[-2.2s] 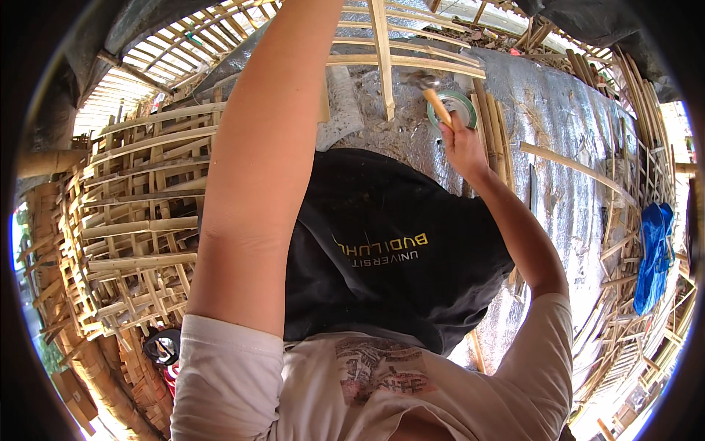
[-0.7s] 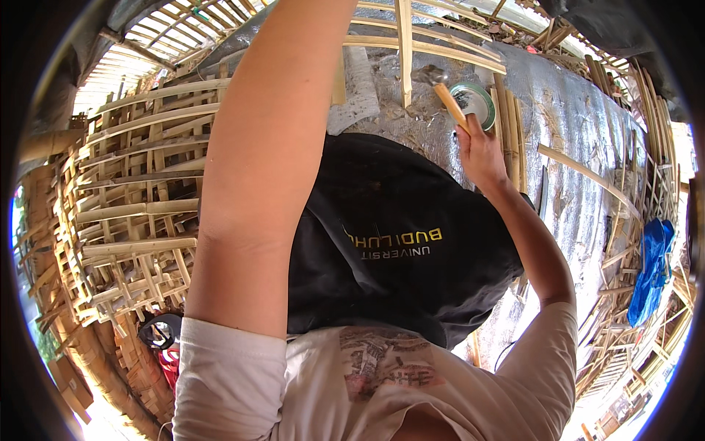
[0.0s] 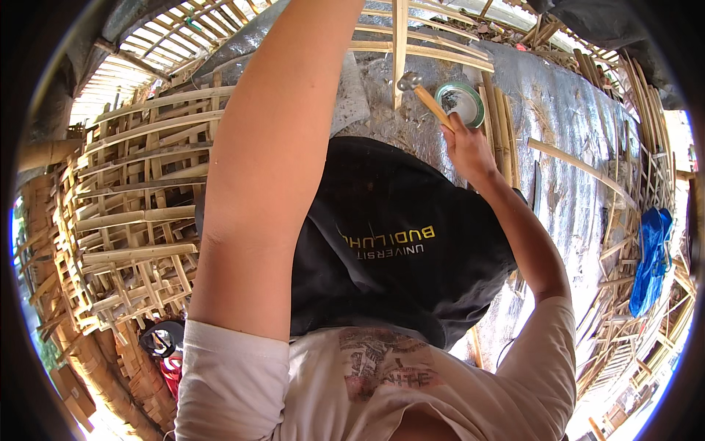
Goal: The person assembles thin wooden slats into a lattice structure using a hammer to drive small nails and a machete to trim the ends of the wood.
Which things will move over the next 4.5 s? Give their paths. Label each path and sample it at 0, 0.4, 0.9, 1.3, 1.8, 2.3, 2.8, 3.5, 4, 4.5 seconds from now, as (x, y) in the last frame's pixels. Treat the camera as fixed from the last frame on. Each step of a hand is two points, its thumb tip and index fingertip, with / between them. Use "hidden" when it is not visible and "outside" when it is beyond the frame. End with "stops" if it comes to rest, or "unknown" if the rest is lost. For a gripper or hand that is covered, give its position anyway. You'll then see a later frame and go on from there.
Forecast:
wooden-handled hammer: (431, 104) (451, 99) (437, 99) (442, 112) (437, 140) (418, 149) hidden hidden hidden (421, 194)
long bamboo slat: (400, 31) (399, 34) (390, 39) (389, 28) (356, 42) (296, 132) (273, 177) (307, 196) (331, 202) (358, 182)
right hand: (443, 128)/(450, 119) (451, 121)/(459, 113) (444, 121)/(449, 112) (451, 129)/(454, 124) (447, 153)/(454, 146) (426, 178)/(421, 151) (357, 158)/(363, 114) (355, 149)/(352, 129) (365, 158)/(360, 140) (402, 125)/(389, 98)

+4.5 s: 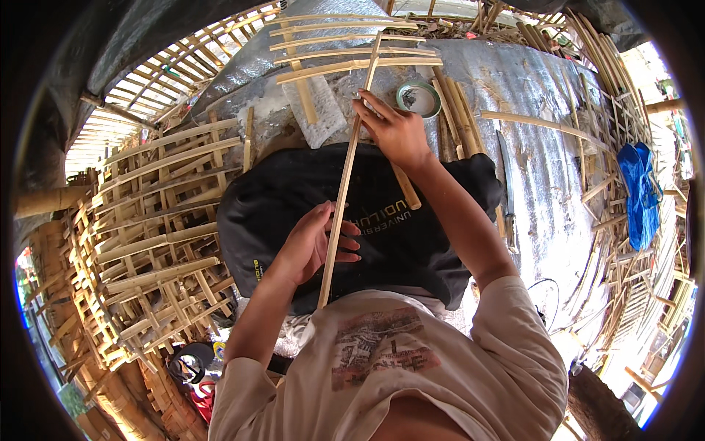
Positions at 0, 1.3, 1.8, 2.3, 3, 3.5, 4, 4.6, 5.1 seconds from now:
long bamboo slat: (347, 171) (351, 156) (332, 163) (340, 163) (355, 167) (363, 162) (366, 156) (355, 153) (347, 159)
machete with a long dark blade: (508, 182) (505, 184) (508, 190) (528, 211) (508, 152) (312, 184) (320, 176) (323, 130) (321, 116)
left hand: (319, 199)/(347, 208) (358, 207)/(357, 210) (343, 211)/(345, 213) (347, 210)/(346, 216) (355, 210)/(356, 213) (346, 218)/(348, 215) (345, 210)/(347, 209) (334, 208)/(335, 209) (326, 208)/(327, 211)
right hand: (371, 123)/(357, 105) (504, 227)/(515, 232) (509, 235)/(512, 228) (518, 246)/(521, 257) (517, 210)/(528, 210) (386, 203)/(395, 184) (414, 178)/(412, 162) (424, 150)/(421, 140) (418, 132)/(417, 122)

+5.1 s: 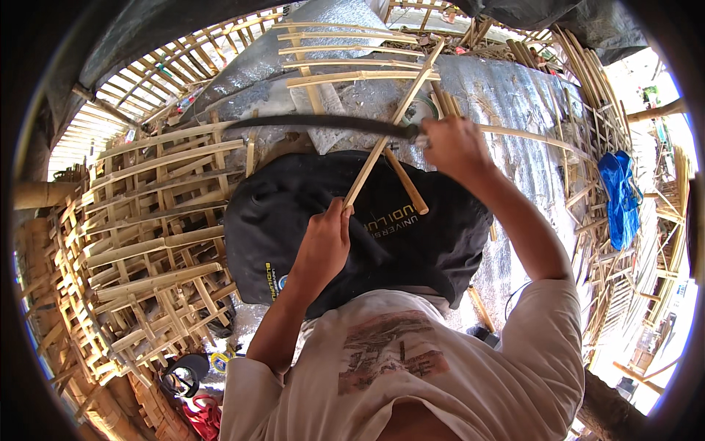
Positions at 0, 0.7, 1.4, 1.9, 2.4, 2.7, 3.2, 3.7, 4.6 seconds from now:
long bamboo slat: (369, 164) (364, 166) (312, 141) (347, 150) (354, 158) (358, 159) (359, 165) (358, 162) (323, 143)
machete with a long dark blade: (342, 122) (392, 48) (465, 33) (359, 55) (364, 68) (368, 73) (370, 59) (382, 41) (461, 12)
left hand: (348, 211)/(348, 214) (335, 220)/(336, 211) (296, 214)/(298, 209) (320, 226)/(327, 229) (323, 237)/(329, 242) (327, 238)/(334, 239) (325, 248)/(330, 250) (319, 249)/(322, 249) (294, 238)/(299, 234)
right hand: (431, 142)/(430, 133) (470, 102)/(472, 94) (490, 67)/(499, 63) (443, 96)/(448, 84) (455, 97)/(455, 80) (464, 103)/(466, 89) (467, 95)/(470, 83) (469, 87)/(469, 74) (496, 68)/(507, 66)

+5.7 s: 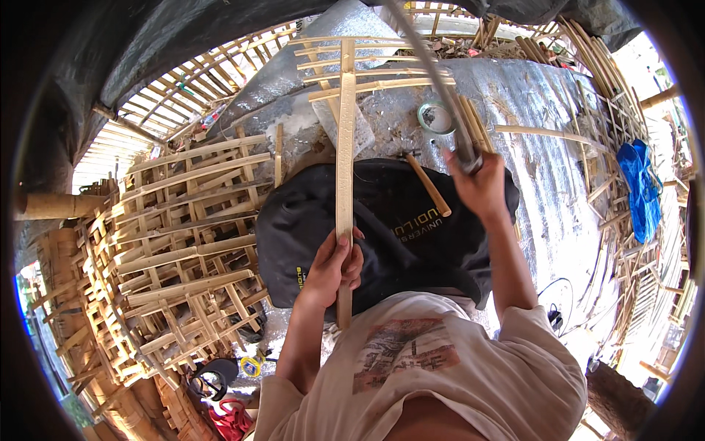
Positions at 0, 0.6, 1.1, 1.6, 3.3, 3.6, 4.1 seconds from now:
long bamboo slat: (345, 176) (357, 175) (346, 171) (353, 174) (284, 176) (276, 176) (269, 171)
machete with a long dark blade: (434, 75) (302, 203) (300, 207) (308, 155) (246, 118) (238, 165) (240, 75)
left hand: (345, 233)/(361, 236) (352, 226)/(356, 225) (343, 221)/(348, 222) (348, 222)/(350, 228) (285, 249)/(293, 252) (276, 248)/(286, 250) (267, 246)/(274, 244)
right hand: (447, 155)/(456, 157) (390, 221)/(394, 210) (388, 203)/(387, 187) (399, 176)/(399, 163) (341, 105)/(336, 94) (321, 112)/(317, 101) (327, 81)/(328, 72)

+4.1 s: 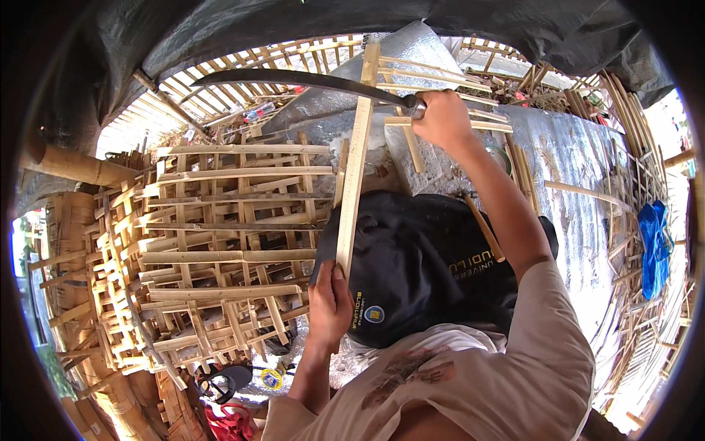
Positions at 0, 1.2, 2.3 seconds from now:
long bamboo slat: (351, 193) (367, 204) (401, 193)
machete with a long dark blade: (328, 82) (444, 195) (350, 178)
left hand: (339, 270)/(343, 269) (358, 257)/(373, 261) (387, 263)/(400, 269)
right hand: (419, 114)/(420, 104) (436, 197)/(450, 204) (451, 209)/(448, 196)

